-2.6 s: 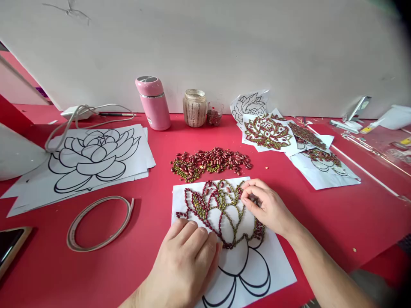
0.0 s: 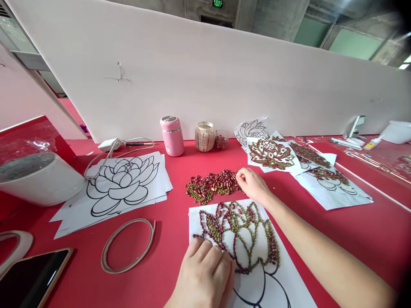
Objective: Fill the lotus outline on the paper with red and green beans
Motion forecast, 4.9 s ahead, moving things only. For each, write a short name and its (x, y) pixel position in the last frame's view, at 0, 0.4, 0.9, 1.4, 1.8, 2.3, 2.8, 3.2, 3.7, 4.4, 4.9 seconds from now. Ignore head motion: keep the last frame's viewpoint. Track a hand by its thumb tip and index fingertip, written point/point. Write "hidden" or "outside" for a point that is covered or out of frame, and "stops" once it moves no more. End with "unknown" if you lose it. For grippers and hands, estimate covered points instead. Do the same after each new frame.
red bean: (237, 175) (257, 203) (254, 219) (252, 219) (255, 212) hidden hidden hidden hidden hidden hidden
red bean: hidden hidden hidden hidden hidden hidden hidden hidden hidden (238, 180) (259, 194)
left hand: (227, 259)/(229, 271) (231, 260)/(233, 271) (232, 259)/(233, 270) (232, 261)/(235, 269) (232, 260)/(234, 269) (232, 261)/(235, 269) (232, 261)/(234, 272) (233, 268)/(231, 287) (236, 265)/(234, 280) (233, 266)/(232, 275) (233, 262)/(238, 261)
right hand: (239, 177)/(239, 181) (261, 205)/(262, 210) (259, 222)/(257, 226) (258, 222)/(254, 221) (259, 216)/(255, 211) (255, 219)/(250, 207) (271, 200)/(267, 196) (258, 191)/(255, 186) (242, 183)/(241, 186) (239, 180)/(242, 185) (262, 194)/(265, 201)

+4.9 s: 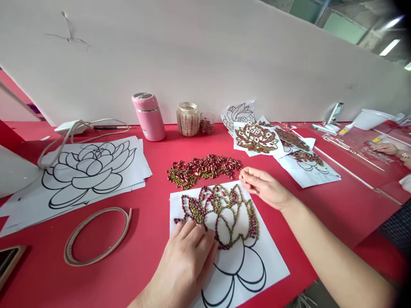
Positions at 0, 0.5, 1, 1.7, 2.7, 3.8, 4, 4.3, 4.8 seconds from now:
red bean: (240, 177) (239, 205) (239, 202) hidden hidden hidden hidden hidden hidden
red bean: hidden hidden hidden hidden (217, 164) (237, 202) (235, 203) (233, 206) (235, 201)
left hand: (212, 243)/(218, 242) (213, 243)/(216, 247) (214, 243)/(214, 251) (212, 243)/(211, 253) (209, 243)/(210, 252) (213, 244)/(214, 252) stops
right hand: (243, 176)/(246, 183) (242, 206)/(242, 210) (242, 203)/(242, 204) (238, 204)/(236, 198) (219, 165)/(219, 169) (241, 203)/(239, 208) (240, 206)/(239, 211) (238, 207)/(237, 212) (240, 203)/(236, 204)

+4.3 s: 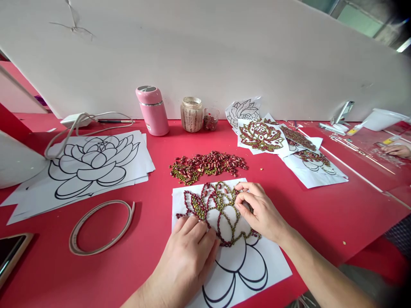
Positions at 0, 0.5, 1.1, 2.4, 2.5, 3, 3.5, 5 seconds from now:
red bean: hidden hidden hidden hidden hidden (222, 161) (236, 179) hidden
right hand: (240, 204)/(239, 209) (243, 200)/(239, 200) (238, 202)/(236, 197) (238, 172)/(234, 167) (234, 167)/(230, 165) (225, 162)/(225, 166) (239, 180)/(240, 186) (237, 201)/(232, 189)

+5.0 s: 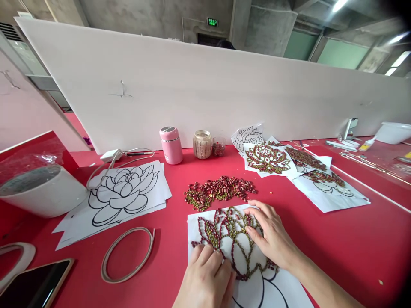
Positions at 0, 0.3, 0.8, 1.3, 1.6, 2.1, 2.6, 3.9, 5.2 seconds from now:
red bean: hidden hidden hidden hidden (238, 181) (256, 202) (258, 209) (255, 221) hidden
left hand: (227, 267)/(229, 276) (227, 267)/(230, 275) (227, 266)/(228, 277) (229, 268)/(229, 278) (229, 270)/(229, 279) (227, 265)/(231, 272) (227, 265)/(234, 264) (227, 264)/(234, 265) (228, 270)/(229, 279)
right hand: (251, 227)/(245, 214) (253, 221)/(247, 213) (238, 184)/(238, 189) (238, 184)/(237, 189) (239, 181)/(239, 184) (259, 201)/(253, 202) (260, 210)/(257, 209) (260, 225)/(253, 221) (246, 207)/(240, 203)

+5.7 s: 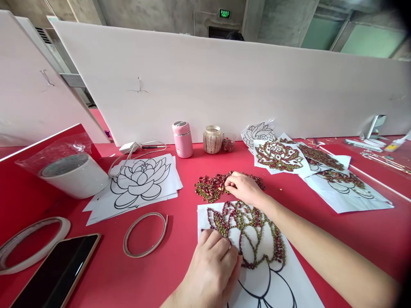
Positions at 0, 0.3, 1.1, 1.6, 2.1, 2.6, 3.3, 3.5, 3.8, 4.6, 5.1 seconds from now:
red bean: hidden hidden hidden (231, 177) (262, 215) (261, 223) (264, 217) hidden hidden hidden hidden
right hand: (229, 186)/(228, 190) (229, 185)/(228, 189) (228, 185)/(229, 189) (234, 177)/(234, 181) (267, 216)/(265, 221) (265, 226)/(265, 229) (268, 222)/(263, 218) (266, 220)/(261, 212) (262, 220)/(257, 208) (267, 216)/(261, 208) (264, 208)/(258, 201)

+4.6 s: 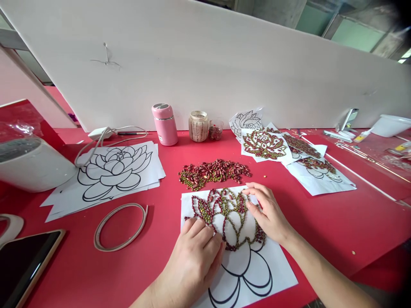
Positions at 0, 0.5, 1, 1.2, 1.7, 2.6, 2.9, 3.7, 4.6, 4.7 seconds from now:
red bean: hidden hidden hidden hidden (214, 175) (244, 211) (243, 210) hidden hidden hidden
left hand: (220, 243)/(222, 251) (218, 243)/(217, 253) (217, 243)/(217, 254) (218, 243)/(216, 255) (218, 243)/(217, 253) (217, 240)/(221, 246) (218, 239)/(220, 247) (216, 242)/(216, 252) stops
right hand: (249, 202)/(244, 194) (247, 195)/(242, 188) (224, 176)/(222, 178) (219, 179)/(218, 183) (217, 176)/(217, 180) (249, 213)/(247, 217) (249, 212)/(246, 215) (244, 210)/(239, 198) (216, 172)/(212, 175) (216, 171)/(212, 174)

